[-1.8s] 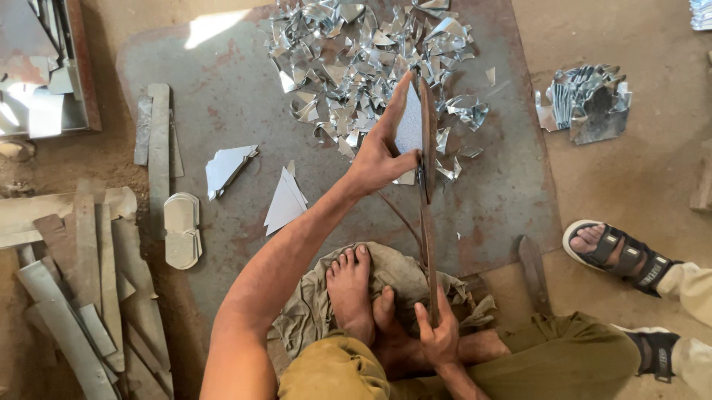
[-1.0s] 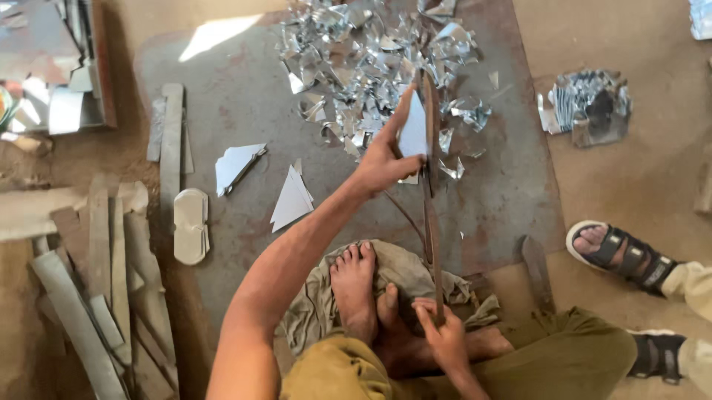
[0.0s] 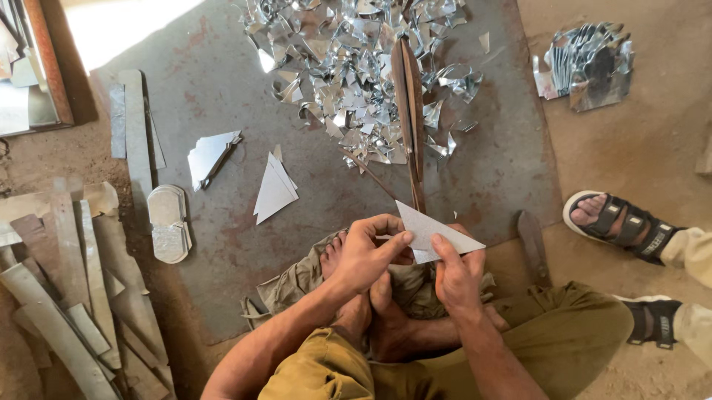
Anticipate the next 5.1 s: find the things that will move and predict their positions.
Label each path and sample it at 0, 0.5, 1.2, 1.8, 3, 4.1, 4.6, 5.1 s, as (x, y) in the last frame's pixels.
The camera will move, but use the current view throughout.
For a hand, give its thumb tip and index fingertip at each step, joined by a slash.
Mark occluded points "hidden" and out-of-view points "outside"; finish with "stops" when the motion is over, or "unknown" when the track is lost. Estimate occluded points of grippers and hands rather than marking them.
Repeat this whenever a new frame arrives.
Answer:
triangular sheet metal piece: (432, 236) (348, 27) (427, 108) (429, 111) (431, 120) (334, 238) (338, 227) (345, 222)
left hand: (408, 234)/(409, 232) (321, 38)/(323, 37) (391, 97)/(400, 85) (394, 96)/(402, 86) (394, 107)/(405, 93) (324, 256)/(320, 248) (329, 242)/(327, 234) (311, 241)/(312, 230)
right hand: (439, 238)/(434, 235) (408, 280)/(434, 244) (422, 324)/(409, 316) (422, 311)/(416, 299) (415, 305)/(411, 305) (342, 257)/(345, 258) (348, 246)/(346, 252) (357, 241)/(359, 211)

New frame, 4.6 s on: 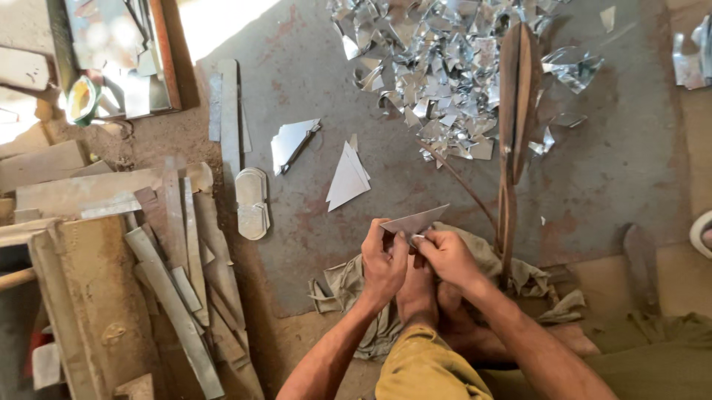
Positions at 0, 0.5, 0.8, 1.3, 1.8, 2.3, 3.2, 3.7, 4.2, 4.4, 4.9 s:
triangular sheet metal piece: (412, 221) (419, 217) (424, 214) (395, 194) (407, 201) (437, 243) (413, 207) (424, 190) (433, 66) (465, 55) (482, 77)
left hand: (402, 236)/(400, 228) (384, 234)/(386, 223) (408, 234)/(406, 216) (381, 195)/(379, 177) (396, 206)/(395, 192) (428, 234)/(433, 217) (405, 208)/(407, 197) (413, 193)/(412, 181) (423, 69)/(421, 62) (450, 55)/(451, 46) (473, 77)/(476, 63)
right hand: (419, 242)/(416, 247) (432, 238)/(436, 207) (419, 224)/(415, 217) (410, 206)/(414, 209) (415, 204)/(419, 205) (436, 286)/(435, 197) (451, 256)/(454, 193) (475, 216)/(474, 195) (484, 276)/(528, 241) (485, 328)/(491, 307) (492, 320)/(484, 298)

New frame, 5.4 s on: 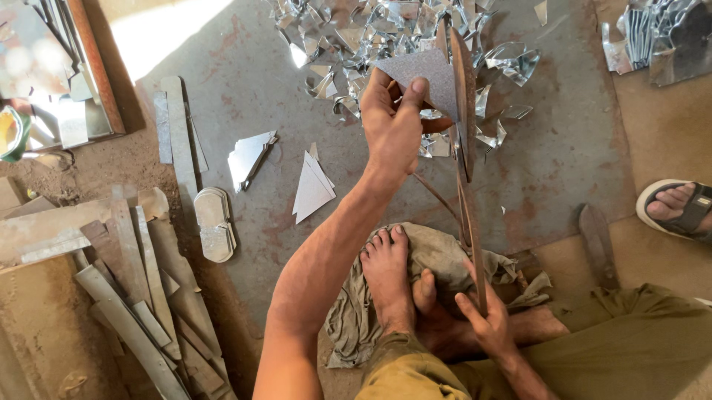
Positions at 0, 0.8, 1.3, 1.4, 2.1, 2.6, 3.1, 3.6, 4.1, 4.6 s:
triangular sheet metal piece: (428, 78) (425, 78) (442, 92) (441, 93) (447, 107) (433, 128) (440, 130) (437, 129) (437, 135) (429, 115)
left hand: (420, 78)/(420, 67) (420, 80)/(420, 69) (442, 81)/(460, 61) (440, 80)/(458, 76) (443, 96)/(468, 92) (427, 127)/(428, 114) (435, 129)/(435, 118) (436, 126)/(435, 115) (437, 135)/(436, 124) (422, 109)/(428, 91)
right hand: (460, 297)/(466, 265) (467, 291)/(456, 278) (468, 286)/(458, 275) (466, 287)/(456, 275) (463, 293)/(452, 281) (463, 302)/(453, 280) (464, 303)/(457, 277) (464, 292)/(461, 263) (467, 305)/(458, 291) (466, 300)/(460, 281)

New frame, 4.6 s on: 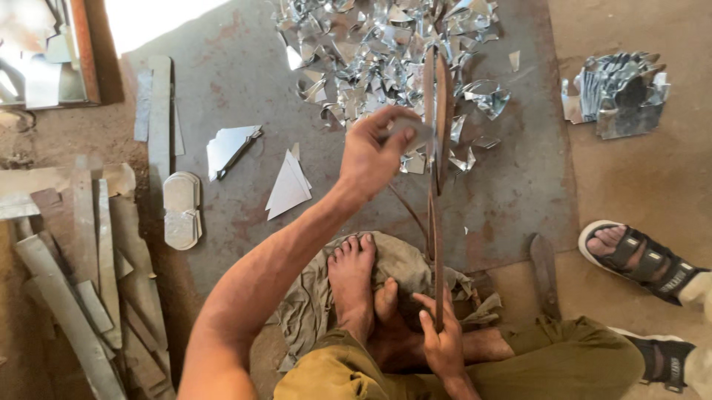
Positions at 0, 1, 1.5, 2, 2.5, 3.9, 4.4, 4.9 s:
triangular sheet metal piece: (409, 133) (387, 227) (429, 223) (440, 227) (412, 147) (462, 93) (463, 90) (460, 97)
left hand: (404, 127)/(411, 112) (384, 229)/(389, 221) (409, 262)/(390, 206) (406, 239)/(409, 214) (390, 159)/(380, 164) (438, 108)/(431, 113) (438, 110)/(431, 110) (433, 116)/(425, 113)
right hand: (423, 313)/(419, 295) (400, 247)/(397, 227) (426, 234)/(422, 233) (448, 236)/(444, 236) (434, 267)/(447, 248) (431, 326)/(421, 312) (423, 314)/(422, 286) (427, 304)/(419, 292)

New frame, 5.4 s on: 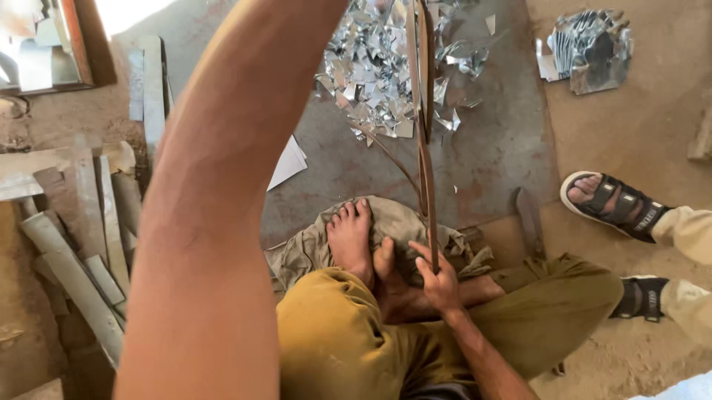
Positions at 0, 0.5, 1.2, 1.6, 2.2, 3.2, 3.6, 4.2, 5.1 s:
triangular sheet metal piece: (441, 67) (449, 96) (450, 99) (450, 98) (452, 105) hidden hidden (332, 174) (388, 228)
left hand: (422, 34)/(425, 30) (443, 68)/(452, 66) (447, 77)/(460, 76) (443, 80)/(460, 80) (448, 98)/(466, 86) (467, 36)/(467, 33) unknown
right hand: (419, 259)/(413, 244) (419, 261)/(415, 242) (421, 263)/(416, 246) (419, 262)/(423, 235) (421, 273)/(411, 260) (417, 262)/(410, 250) (404, 242)/(427, 210) (378, 215)/(377, 211) (384, 216)/(371, 220)

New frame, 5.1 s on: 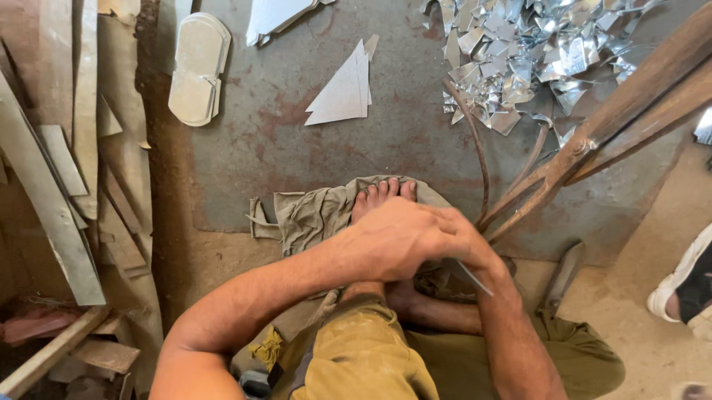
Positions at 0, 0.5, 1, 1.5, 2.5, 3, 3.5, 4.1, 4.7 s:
triangular sheet metal piece: (467, 272) (394, 143) outside stops
stack of sheet metal triangles: (343, 91) (343, 91) (343, 91) (369, 89) (441, 208) (445, 214) (435, 195) (418, 201) (429, 205)
right hand: (432, 214)/(412, 206) (434, 227)/(417, 216) (441, 235)/(428, 225) (433, 232)/(424, 220) (427, 243)/(452, 217) (440, 241)/(461, 218) (432, 240)/(441, 224) (460, 243)/(464, 234) (438, 230)/(451, 205)

